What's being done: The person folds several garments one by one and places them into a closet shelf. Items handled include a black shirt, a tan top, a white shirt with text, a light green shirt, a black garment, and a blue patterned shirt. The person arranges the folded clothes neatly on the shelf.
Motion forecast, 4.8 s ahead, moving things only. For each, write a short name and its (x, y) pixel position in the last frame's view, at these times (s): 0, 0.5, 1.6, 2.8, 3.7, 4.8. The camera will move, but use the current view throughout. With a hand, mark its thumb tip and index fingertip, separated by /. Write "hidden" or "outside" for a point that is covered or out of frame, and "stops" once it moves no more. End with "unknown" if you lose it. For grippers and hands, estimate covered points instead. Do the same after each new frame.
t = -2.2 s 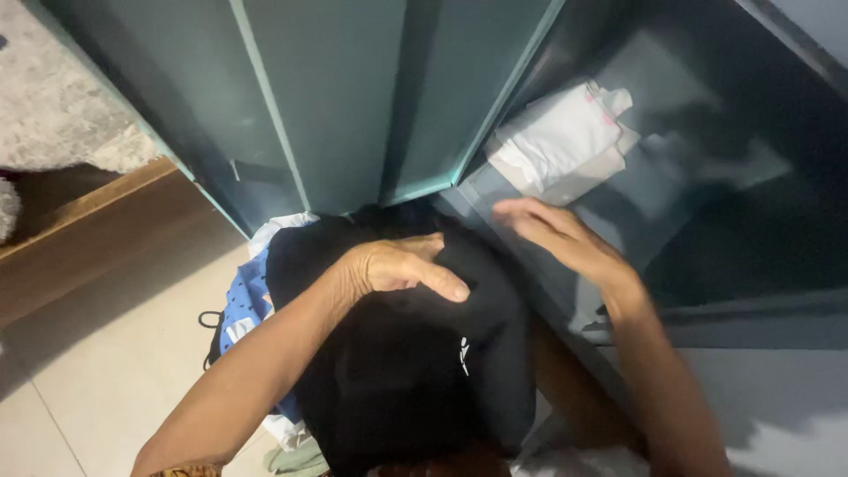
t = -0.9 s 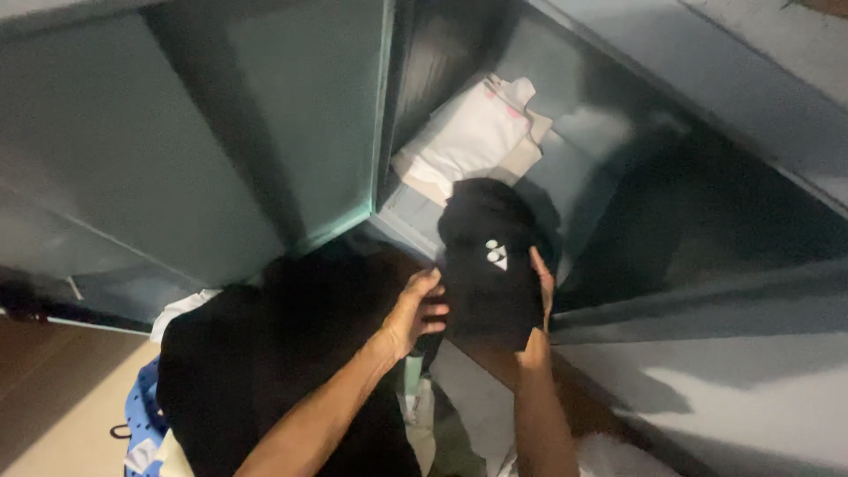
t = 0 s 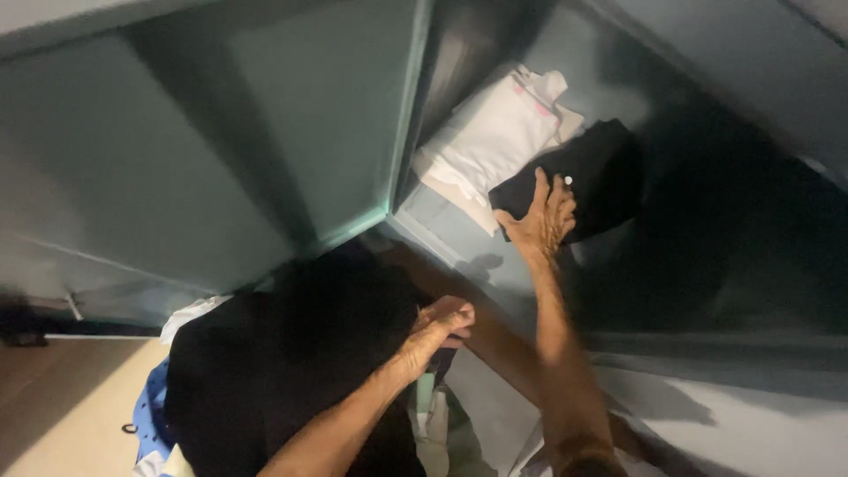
black garment with small white logo: (572, 183) (597, 181) (461, 315) (510, 284) (564, 179) (574, 172)
left hand: (470, 307)/(470, 304) (477, 321)/(469, 313) (441, 303)/(454, 303) (431, 269)/(424, 259) (436, 288)/(437, 279) (456, 329)/(480, 335)
right hand: (497, 214)/(539, 170) (567, 212)/(587, 206) (438, 401)/(448, 335) (560, 252)/(589, 257) (547, 217)/(539, 208) (525, 218)/(541, 196)

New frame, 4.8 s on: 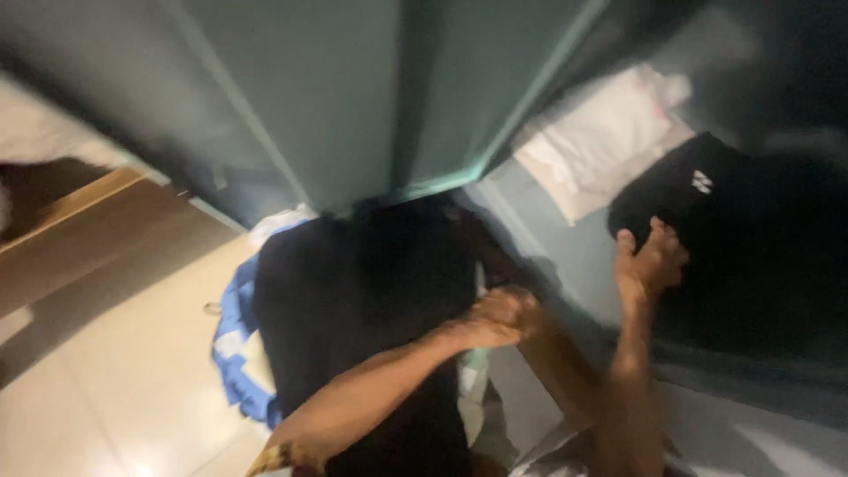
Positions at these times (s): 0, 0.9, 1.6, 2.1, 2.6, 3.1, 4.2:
black garment with small white logo: (682, 212) (656, 252) stops
black shirt with diamond print: (364, 311) (353, 371) (365, 354) (336, 384) (362, 372) (366, 368) (409, 342)
left hand: (507, 335)/(529, 348) (321, 284)/(316, 252) (345, 274)/(340, 255) (405, 233)/(385, 239) (408, 227)/(383, 240) (447, 232)/(412, 243) (374, 219)/(388, 197)
right hand: (609, 245)/(631, 227) (451, 279)/(452, 255) (504, 250)/(504, 236) (394, 475)/(435, 399) (410, 387)/(409, 361) (409, 371)/(426, 350) (571, 426)/(593, 384)

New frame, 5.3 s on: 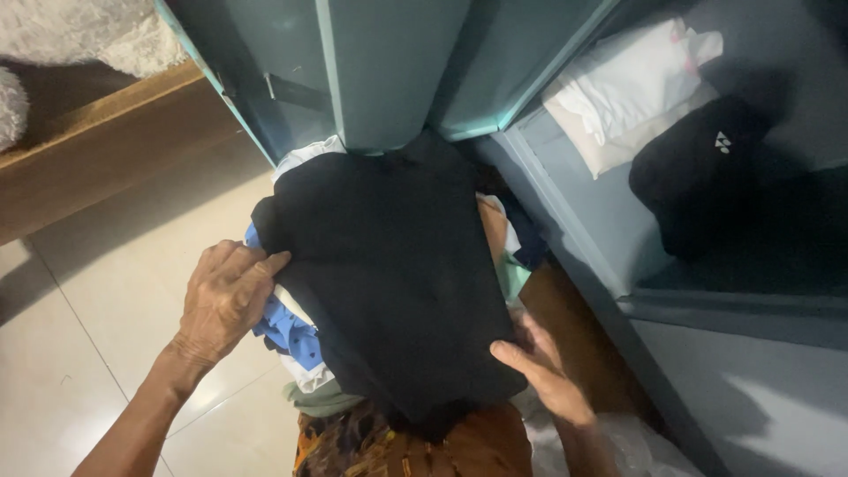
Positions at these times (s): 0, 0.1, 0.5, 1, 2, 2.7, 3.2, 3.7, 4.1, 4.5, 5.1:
black shirt with diamond print: (395, 278) (394, 282) (407, 332) (411, 307) (363, 234) (477, 233) (666, 219) (683, 226) (775, 144) (725, 196) (727, 188)
left hand: (270, 272)/(285, 259) (268, 274)/(286, 256) (432, 305)/(438, 262) (390, 264)/(409, 268) (331, 255)/(302, 198) (410, 213)/(419, 200) (581, 321)/(593, 314) (527, 301)/(547, 270) (487, 298)/(503, 277) (494, 300)/(507, 282) (502, 302)/(504, 290)
right hand: (510, 360)/(492, 311) (532, 373)/(509, 327) (520, 404)/(522, 338) (554, 260)/(545, 243) (421, 265)/(424, 221) (497, 279)/(496, 263) (567, 273)/(555, 274) (659, 252)/(662, 240) (752, 208)/(758, 183) (719, 235)/(759, 248) (655, 216)/(696, 218)

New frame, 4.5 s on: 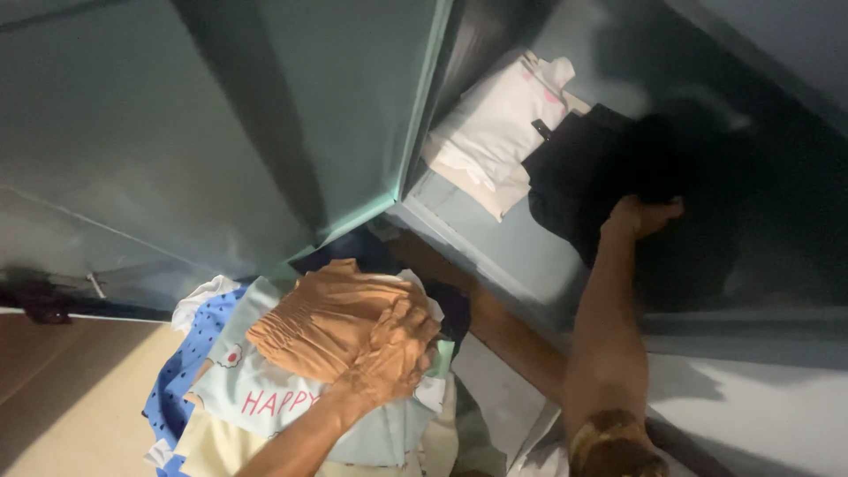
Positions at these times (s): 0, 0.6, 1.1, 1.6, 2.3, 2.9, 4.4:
black shirt with diamond print: (616, 172) (600, 175) (621, 219) stops
tan shorts: (338, 321) (338, 321) (338, 321) (320, 317) (463, 298) (505, 303) (573, 320)
left hand: (427, 351)/(436, 327) (439, 347)/(440, 332) (399, 334)/(395, 298) (300, 319)/(285, 280) (389, 275)/(394, 273) (483, 292)/(466, 263) (519, 257)/(511, 157)
right hand: (635, 198)/(674, 199) (571, 200)/(607, 191) (551, 219)/(563, 200) (327, 320)/(320, 256) (528, 247)/(533, 194) (581, 252)/(609, 205) (713, 280)/(707, 170)

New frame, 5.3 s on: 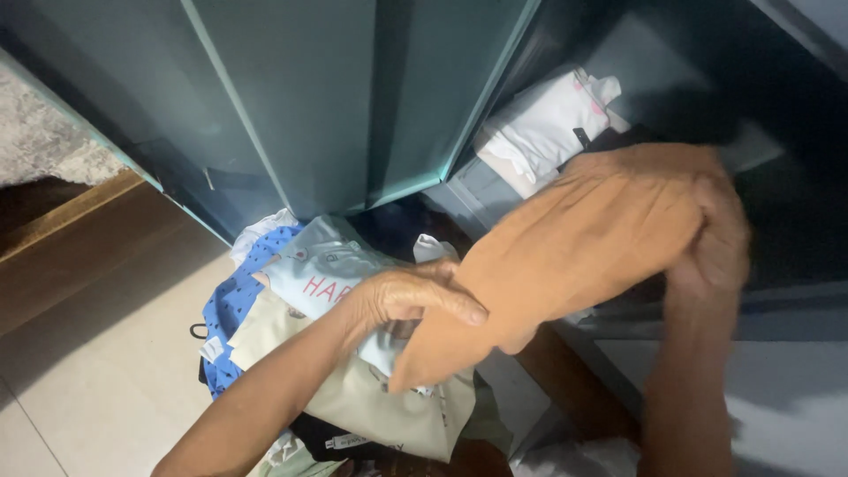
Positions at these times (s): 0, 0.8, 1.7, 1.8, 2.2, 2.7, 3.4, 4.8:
tan shorts: (570, 252) (508, 236) (452, 262) (435, 262) (471, 284) (489, 274) (614, 197) (649, 80)
left hand: (472, 314)/(490, 299) (455, 217)/(454, 203) (439, 192)/(450, 173) (454, 212)/(478, 186) (458, 246)/(471, 225) (437, 217)/(444, 214) (432, 224)/(435, 229) (430, 233)/(432, 234)
right hand: (701, 192)/(701, 179) (587, 217)/(628, 160) (572, 267)/(549, 270) (570, 280)/(564, 242) (526, 304)/(556, 300) (518, 329)/(535, 290) (643, 213)/(663, 218) (705, 105)/(692, 99)

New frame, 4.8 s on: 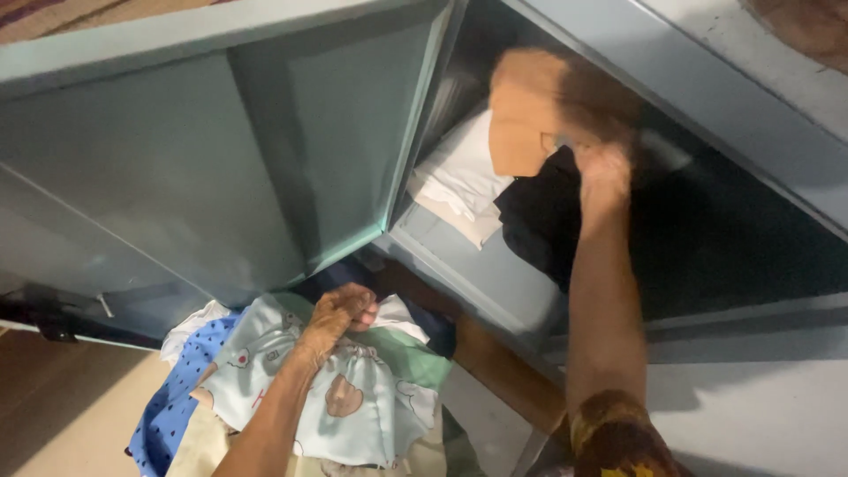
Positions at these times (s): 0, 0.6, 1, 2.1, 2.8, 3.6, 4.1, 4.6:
tan shorts: (556, 109) (572, 205) (571, 209) (530, 245) stops
light blue HAPPY print garment: (318, 384) (318, 384) (318, 384) (328, 394) (300, 371) (291, 452) (324, 372) (312, 372)
left hand: (371, 298)/(375, 297) (374, 302)/(375, 302) (380, 302)/(381, 302) (303, 343)/(291, 318) (282, 322)/(281, 322) (233, 442)/(269, 419) (292, 340)/(289, 298) (252, 360)/(260, 303)
right hand: (613, 121)/(601, 117) (575, 209)/(633, 216) (506, 238)/(521, 206) (312, 332)/(305, 316) (371, 360)/(346, 330) (399, 419)/(368, 396) (394, 348)/(396, 326) (317, 472)/(289, 385)

